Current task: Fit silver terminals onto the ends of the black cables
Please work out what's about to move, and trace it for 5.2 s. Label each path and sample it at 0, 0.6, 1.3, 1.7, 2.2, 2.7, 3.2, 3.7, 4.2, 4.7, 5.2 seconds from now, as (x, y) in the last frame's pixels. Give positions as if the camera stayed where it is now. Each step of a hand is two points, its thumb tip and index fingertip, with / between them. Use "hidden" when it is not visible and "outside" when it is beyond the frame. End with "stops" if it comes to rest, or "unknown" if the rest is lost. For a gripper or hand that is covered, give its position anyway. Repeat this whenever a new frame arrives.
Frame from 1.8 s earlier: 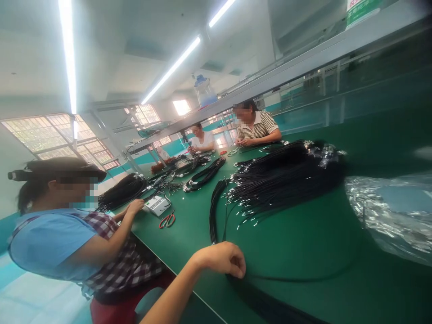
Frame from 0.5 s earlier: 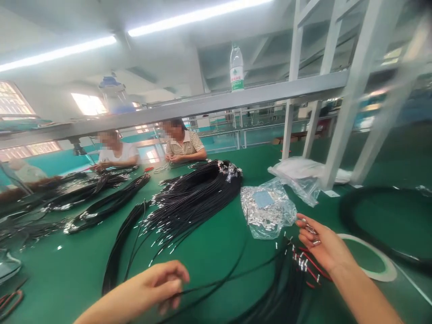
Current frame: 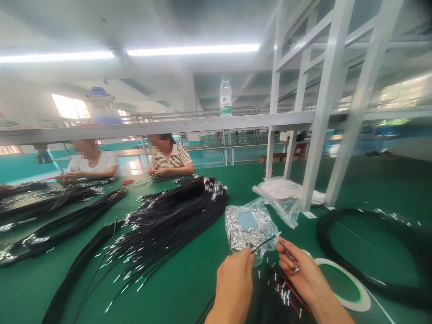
black cable: (259, 247) (253, 256) (251, 259) (255, 258) (259, 256) (249, 255) (248, 254) (250, 255) (253, 256) (254, 257) (255, 262)
handful of silver terminals: (292, 261) (287, 263) hidden hidden hidden (277, 272) (281, 268) (281, 270) (287, 266) (285, 264) (284, 262)
silver terminal: (277, 236) (271, 247) (266, 253) (269, 251) (256, 261) (246, 258) (246, 259) (247, 259) (248, 260) (250, 263) (251, 266)
left hand: (248, 254)/(256, 265) (238, 264)/(245, 267) (237, 266)/(242, 272) (244, 267)/(252, 286) (255, 276)/(260, 287) (240, 264)/(250, 267) (240, 265)/(249, 268) (240, 266)/(250, 271) (242, 266)/(250, 268) (244, 267)/(253, 270) (245, 271)/(255, 276)
right hand: (282, 240)/(279, 241) (275, 243)/(271, 246) (268, 244)/(270, 250) (272, 245)/(269, 249) (256, 258)/(251, 262) (268, 257)/(264, 249) (271, 248)/(266, 244) (270, 246)/(264, 246) (275, 241)/(272, 243) (275, 240)/(274, 247) (275, 242)/(277, 253)

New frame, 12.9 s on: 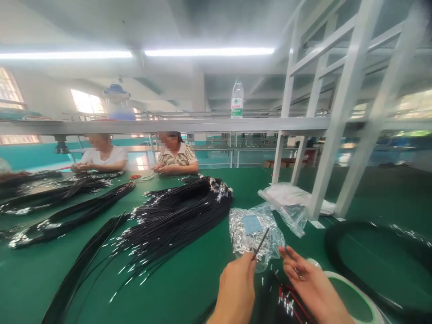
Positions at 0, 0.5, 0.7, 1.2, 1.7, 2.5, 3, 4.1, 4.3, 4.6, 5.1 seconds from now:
black cable: (259, 247) (256, 264) (260, 271) (241, 263) (260, 261) (260, 268) (260, 270) (252, 262) (254, 266) (255, 283) (255, 277)
handful of silver terminals: (297, 271) (278, 284) (273, 292) hidden hidden hidden hidden (293, 280) (283, 284) (271, 295) (267, 298)
silver terminal: hidden hidden hidden hidden (282, 247) (281, 256) (277, 260) (258, 256) (255, 264) (257, 280) (254, 279)
left hand: (251, 260)/(260, 270) (258, 284)/(267, 276) (261, 292)/(270, 283) (253, 276)/(252, 281) (242, 274)/(251, 269) (242, 278)/(248, 274) (245, 279)/(249, 279) (244, 272)/(252, 266) (252, 277)/(259, 276) (258, 285)/(268, 293) (255, 294)/(264, 291)
right hand: (289, 261)/(288, 248) (268, 258)/(258, 262) (261, 264)/(252, 270) (254, 270)/(252, 286) (286, 244)/(285, 256) (283, 249)/(283, 259) (277, 250)/(278, 261) (279, 266)/(274, 253) (270, 266)/(262, 257) (261, 276)/(252, 272) (255, 270)/(248, 279)

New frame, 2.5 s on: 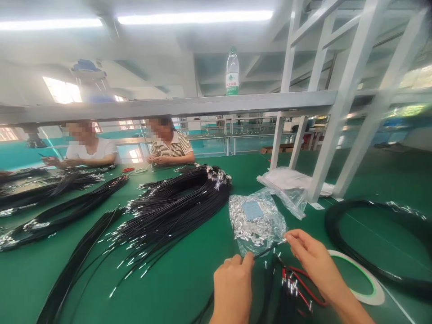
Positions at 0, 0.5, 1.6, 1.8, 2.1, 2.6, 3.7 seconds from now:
black cable: (262, 253) (262, 255) (254, 248) (256, 252) (258, 268) (258, 262) (263, 250)
handful of silver terminals: hidden hidden (296, 263) (287, 267) (275, 280) (271, 283) hidden
silver terminal: (283, 240) (280, 244) (260, 242) (257, 250) (260, 266) (257, 264) hidden
left hand: (244, 264)/(250, 259) (247, 265)/(252, 263) (246, 258)/(254, 252) (255, 263)/(262, 261) (261, 270)/(271, 276) (258, 278)/(267, 275) (248, 263)/(258, 263)
right hand: (286, 233)/(285, 242) (281, 235)/(280, 245) (282, 251)/(276, 238) (273, 252)/(264, 243) (264, 262)/(254, 258) (258, 257)/(251, 265) (286, 229)/(284, 237)

